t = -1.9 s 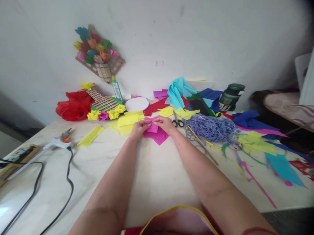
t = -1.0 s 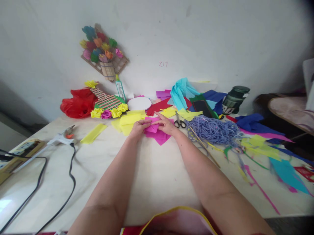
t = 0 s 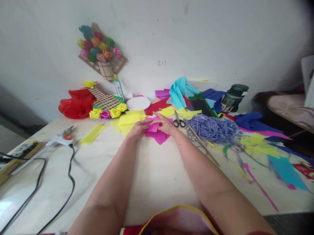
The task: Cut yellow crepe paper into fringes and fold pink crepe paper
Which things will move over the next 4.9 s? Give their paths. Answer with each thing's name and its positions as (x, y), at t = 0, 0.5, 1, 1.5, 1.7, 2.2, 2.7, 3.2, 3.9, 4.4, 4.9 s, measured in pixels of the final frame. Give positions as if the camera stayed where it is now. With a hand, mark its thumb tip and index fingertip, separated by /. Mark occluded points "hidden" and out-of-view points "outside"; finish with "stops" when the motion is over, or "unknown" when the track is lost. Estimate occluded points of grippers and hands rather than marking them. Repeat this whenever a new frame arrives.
small pink crepe paper piece: (152, 125) (152, 124) (152, 124) (152, 123) (152, 122) (152, 122) (152, 123) (152, 123) (153, 123) (154, 122) (155, 119)
left hand: (151, 128)/(153, 121) (151, 127)/(152, 121) (151, 129)/(153, 121) (151, 126)/(153, 121) (153, 126)/(154, 121) (152, 125)/(152, 120) (151, 125)/(151, 120) (152, 125)/(153, 121) (153, 126)/(146, 113) (151, 121)/(147, 115) (153, 123)/(149, 121)
right hand: (156, 127)/(151, 125) (155, 128)/(152, 128) (153, 128)/(153, 128) (153, 126)/(160, 128) (153, 125)/(160, 127) (153, 125)/(156, 127) (154, 123)/(156, 125) (155, 121)/(156, 119) (154, 124)/(159, 125) (157, 121)/(162, 123) (159, 118)/(161, 119)

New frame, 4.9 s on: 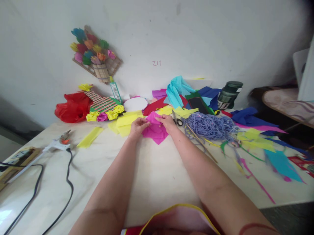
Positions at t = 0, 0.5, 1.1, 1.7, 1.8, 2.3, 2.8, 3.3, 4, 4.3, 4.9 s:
small pink crepe paper piece: (153, 119) (153, 119) (151, 119) (151, 120) (151, 119) (149, 123) (147, 121) (147, 121) (146, 119) (147, 121) (150, 123)
left hand: (150, 123)/(146, 122) (151, 122)/(146, 123) (148, 121)/(144, 115) (150, 122)/(150, 125) (150, 122)/(150, 125) (151, 125)/(152, 125) (148, 121)/(150, 122) (148, 121)/(150, 121) (146, 120)/(146, 122) (146, 120)/(146, 122) (150, 122)/(151, 126)
right hand: (156, 118)/(159, 119) (155, 118)/(157, 119) (155, 118)/(158, 119) (153, 119)/(155, 120) (153, 120)/(155, 120) (150, 123)/(155, 124) (154, 119)/(154, 122) (152, 121)/(154, 123) (151, 119)/(152, 123) (155, 115)/(157, 115) (152, 124)/(155, 124)

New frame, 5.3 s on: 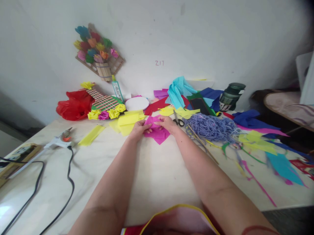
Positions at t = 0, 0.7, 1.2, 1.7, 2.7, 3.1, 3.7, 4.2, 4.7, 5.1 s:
left hand: (153, 125)/(151, 126) (148, 121)/(150, 124) (149, 122)/(149, 123) (148, 121)/(149, 124) (152, 121)/(153, 125) (150, 120)/(152, 124) (153, 125)/(149, 126) (153, 126)/(150, 125) (150, 121)/(149, 121) (150, 121)/(148, 121)

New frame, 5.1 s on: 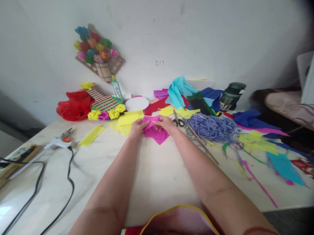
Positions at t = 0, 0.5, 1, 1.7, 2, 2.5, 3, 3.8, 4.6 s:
left hand: (150, 122)/(148, 121) (149, 121)/(147, 121) (148, 120)/(148, 120) (156, 127)/(153, 117) (157, 127)/(153, 117) (154, 124)/(152, 120) (154, 123)/(150, 123) (153, 124)/(150, 125) (152, 124)/(146, 118)
right hand: (153, 121)/(156, 124) (157, 116)/(159, 117) (155, 118)/(155, 117) (153, 123)/(157, 126) (154, 122)/(158, 125) (157, 117)/(158, 119) stops

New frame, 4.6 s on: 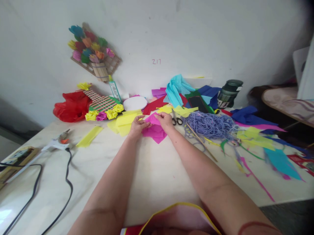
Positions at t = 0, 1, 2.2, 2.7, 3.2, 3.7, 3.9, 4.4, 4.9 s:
left hand: (150, 123)/(144, 117) (152, 122)/(152, 123) (147, 120)/(145, 123) stops
right hand: (155, 115)/(157, 118) (153, 114)/(155, 119) (150, 119)/(152, 123) (148, 123)/(152, 124) (148, 120)/(149, 123) (147, 124)/(149, 125) (147, 124)/(150, 125) (145, 125)/(147, 125) (144, 126)/(146, 127)

